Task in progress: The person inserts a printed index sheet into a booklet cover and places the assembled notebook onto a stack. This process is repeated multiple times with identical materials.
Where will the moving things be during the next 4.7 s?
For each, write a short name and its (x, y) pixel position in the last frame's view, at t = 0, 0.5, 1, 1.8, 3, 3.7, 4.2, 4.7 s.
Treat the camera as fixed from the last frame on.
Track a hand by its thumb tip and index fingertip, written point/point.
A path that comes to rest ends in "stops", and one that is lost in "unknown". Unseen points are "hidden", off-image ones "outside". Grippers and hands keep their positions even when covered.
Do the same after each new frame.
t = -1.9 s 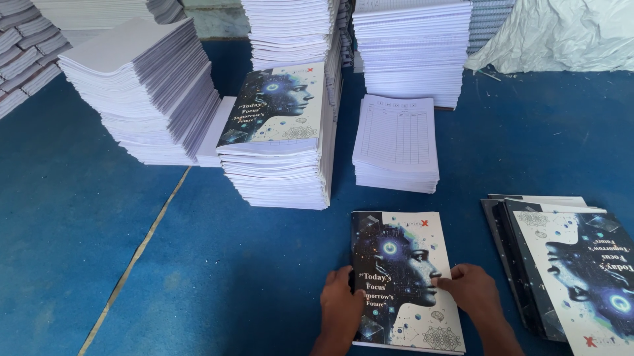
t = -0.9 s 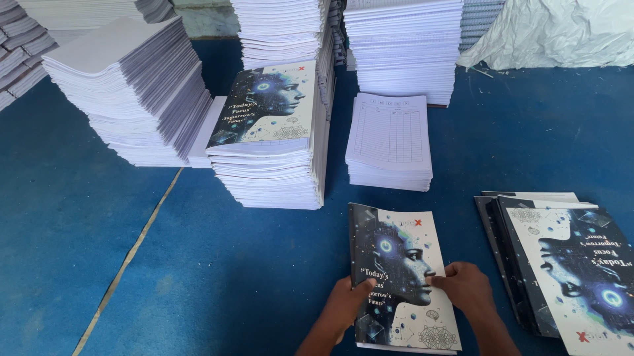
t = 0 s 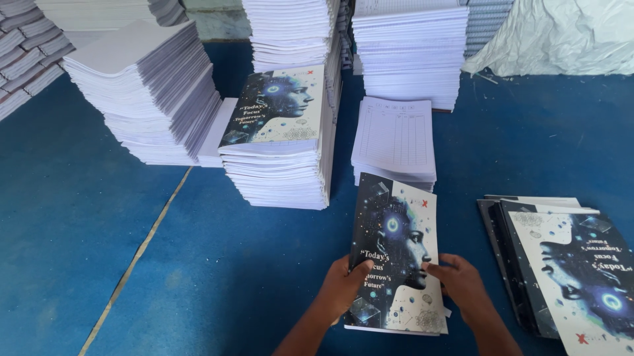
assembled notebook with printed face cover: (396, 255) (376, 239) (385, 233) (412, 219) (298, 79) (288, 88) (290, 105) (291, 107)
left hand: (370, 261)/(377, 266) (346, 244)/(353, 247) (357, 237)/(364, 242) (349, 214)/(380, 230) (365, 229)/(397, 249) (380, 234)/(410, 257) (383, 236)/(413, 259) (383, 239)/(412, 260)
right hand: (426, 266)/(434, 263) (416, 262)/(407, 266) (442, 277)/(434, 278) (491, 289)/(489, 276) (378, 123)/(376, 120) (346, 117)/(346, 116) (343, 134)/(343, 135) (343, 138)/(348, 141)

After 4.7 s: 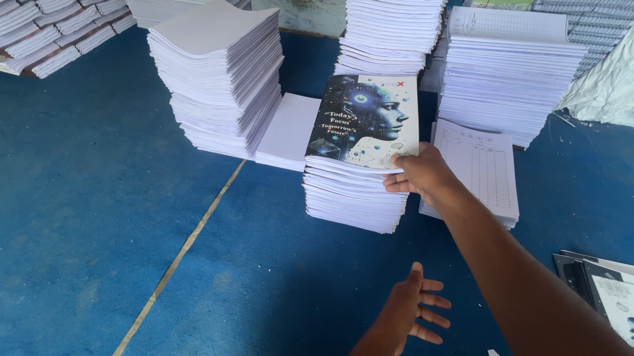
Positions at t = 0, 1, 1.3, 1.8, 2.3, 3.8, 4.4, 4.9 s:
booklet cover with printed face: (618, 307) (618, 307) (618, 307) (618, 307) (618, 307) (618, 307) outside outside
left hand: (414, 264)/(438, 290) (418, 274)/(426, 288) (410, 277)/(419, 282) (412, 279)/(418, 282) (412, 282)/(417, 288) (391, 299)/(390, 295) stops
right hand: (394, 154)/(396, 156) (386, 166)/(422, 158) (394, 176)/(430, 160) (416, 240)/(445, 228) (423, 284)/(448, 269) (518, 316)/(541, 313) (535, 339)/(605, 352) (543, 340)/(567, 336)

